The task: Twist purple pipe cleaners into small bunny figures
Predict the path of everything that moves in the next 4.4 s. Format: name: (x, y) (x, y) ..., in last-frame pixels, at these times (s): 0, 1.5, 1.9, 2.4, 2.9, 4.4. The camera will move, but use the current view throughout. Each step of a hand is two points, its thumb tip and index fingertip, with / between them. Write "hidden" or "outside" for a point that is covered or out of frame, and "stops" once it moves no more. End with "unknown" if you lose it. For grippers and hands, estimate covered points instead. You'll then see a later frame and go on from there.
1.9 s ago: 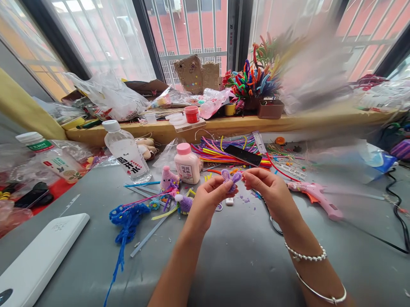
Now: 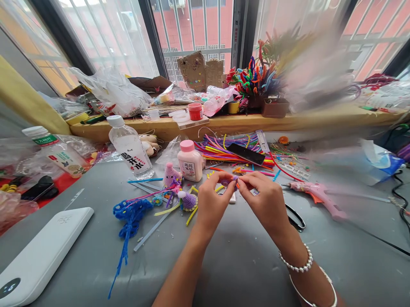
left hand: (236, 183)/(236, 181) (233, 181)/(234, 183) (234, 179)/(233, 183) (235, 181)/(235, 180) (237, 179)/(226, 170) (231, 183)/(234, 181)
right hand: (241, 181)/(235, 183) (239, 182)/(233, 186) (238, 182)/(237, 186) (238, 183)/(237, 186) (240, 177)/(239, 180) (250, 176)/(244, 178)

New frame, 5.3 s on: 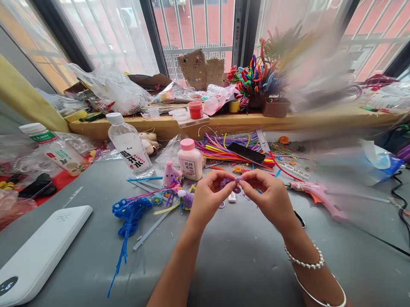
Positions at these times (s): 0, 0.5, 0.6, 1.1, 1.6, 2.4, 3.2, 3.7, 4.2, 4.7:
looped purple pipe cleaner figure: (232, 184) (236, 183) (236, 183) (237, 185) (238, 185) (237, 187) stops

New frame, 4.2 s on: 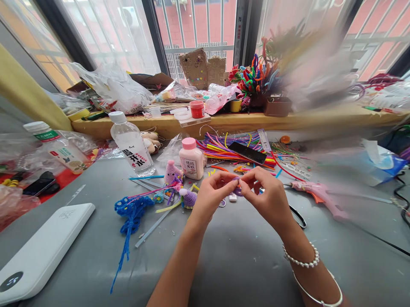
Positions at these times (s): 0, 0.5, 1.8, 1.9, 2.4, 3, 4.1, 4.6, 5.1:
looped purple pipe cleaner figure: (238, 187) (240, 188) (237, 173) (237, 172) (238, 179) (239, 177) (239, 177) (238, 180) (234, 180)
left hand: (242, 183)/(239, 180) (242, 186)/(234, 175) (238, 189)/(247, 185) (241, 189)/(243, 178) (239, 179)/(230, 169) (243, 184)/(233, 173) (234, 179)/(229, 169) (236, 181)/(226, 171) (227, 172)/(225, 170)
right hand: (242, 183)/(242, 187) (242, 181)/(242, 186) (244, 177)/(241, 183) (247, 176)/(244, 183) (250, 174)/(244, 178) (258, 166)/(247, 174) (242, 178)/(240, 181) (239, 181)/(240, 184) (236, 183)/(239, 186)

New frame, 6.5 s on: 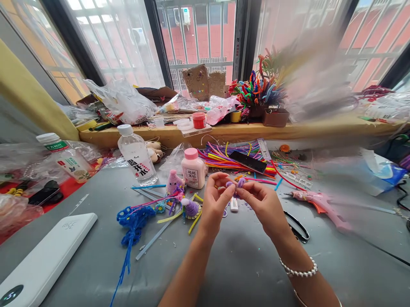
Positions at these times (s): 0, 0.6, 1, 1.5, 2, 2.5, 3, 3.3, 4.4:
looped purple pipe cleaner figure: (235, 185) (238, 184) (239, 186) (237, 185) (235, 188) (235, 190) (235, 189) (233, 187) (242, 194)
left hand: (234, 185)/(227, 177) (237, 186)/(238, 185) (240, 186)/(240, 188) (238, 185)/(238, 185) (240, 188)/(228, 185) (241, 189)/(228, 187) (243, 191)/(230, 187) (240, 188)/(228, 185) (240, 188)/(242, 190)
right hand: (237, 189)/(237, 193) (241, 187)/(241, 175) (241, 187)/(238, 186) (246, 184)/(244, 186) (243, 187)/(242, 191) (243, 188)/(241, 191) (243, 189)/(244, 194) (242, 186)/(241, 191) (245, 186)/(241, 189)

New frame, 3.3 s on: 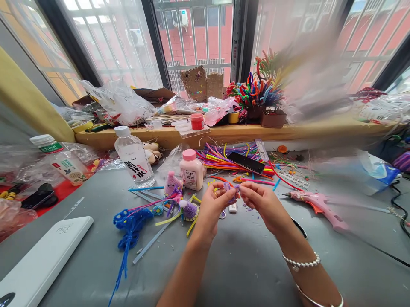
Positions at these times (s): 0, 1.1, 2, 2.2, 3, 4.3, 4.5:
looped purple pipe cleaner figure: (231, 188) (240, 196) (240, 196) (239, 197) (237, 198) (237, 187) (235, 188)
left hand: (238, 189)/(226, 187) (238, 189)/(240, 192) (237, 190)/(237, 193) (237, 191)/(237, 191) (235, 190)/(237, 194) (238, 190)/(239, 187) (238, 190)/(238, 189)

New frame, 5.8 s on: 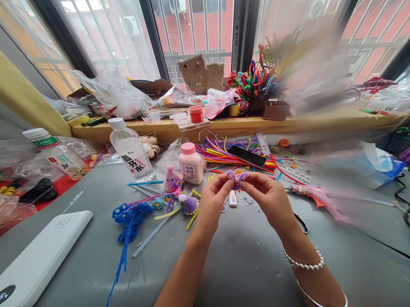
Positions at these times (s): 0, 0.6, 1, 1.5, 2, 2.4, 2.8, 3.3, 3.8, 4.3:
looped purple pipe cleaner figure: (236, 179) (234, 180) (235, 180) (235, 181) (235, 187) (238, 189) (237, 189) (236, 189) (234, 191) (239, 192)
left hand: (235, 180)/(236, 178) (236, 182)/(235, 182) (237, 186)/(235, 182) (235, 187)/(234, 183) (240, 191)/(231, 181) (241, 194)/(228, 185) (241, 193)/(225, 188) (242, 196)/(232, 185) (237, 195)/(234, 186) (246, 198)/(237, 183)
right hand: (241, 184)/(239, 179) (238, 185)/(236, 182) (238, 185)/(237, 180) (237, 186)/(236, 182) (236, 186)/(236, 189) (237, 185)/(239, 193) (238, 185)/(238, 193) (236, 186)/(237, 195) (234, 188)/(235, 194) (238, 184)/(238, 187)

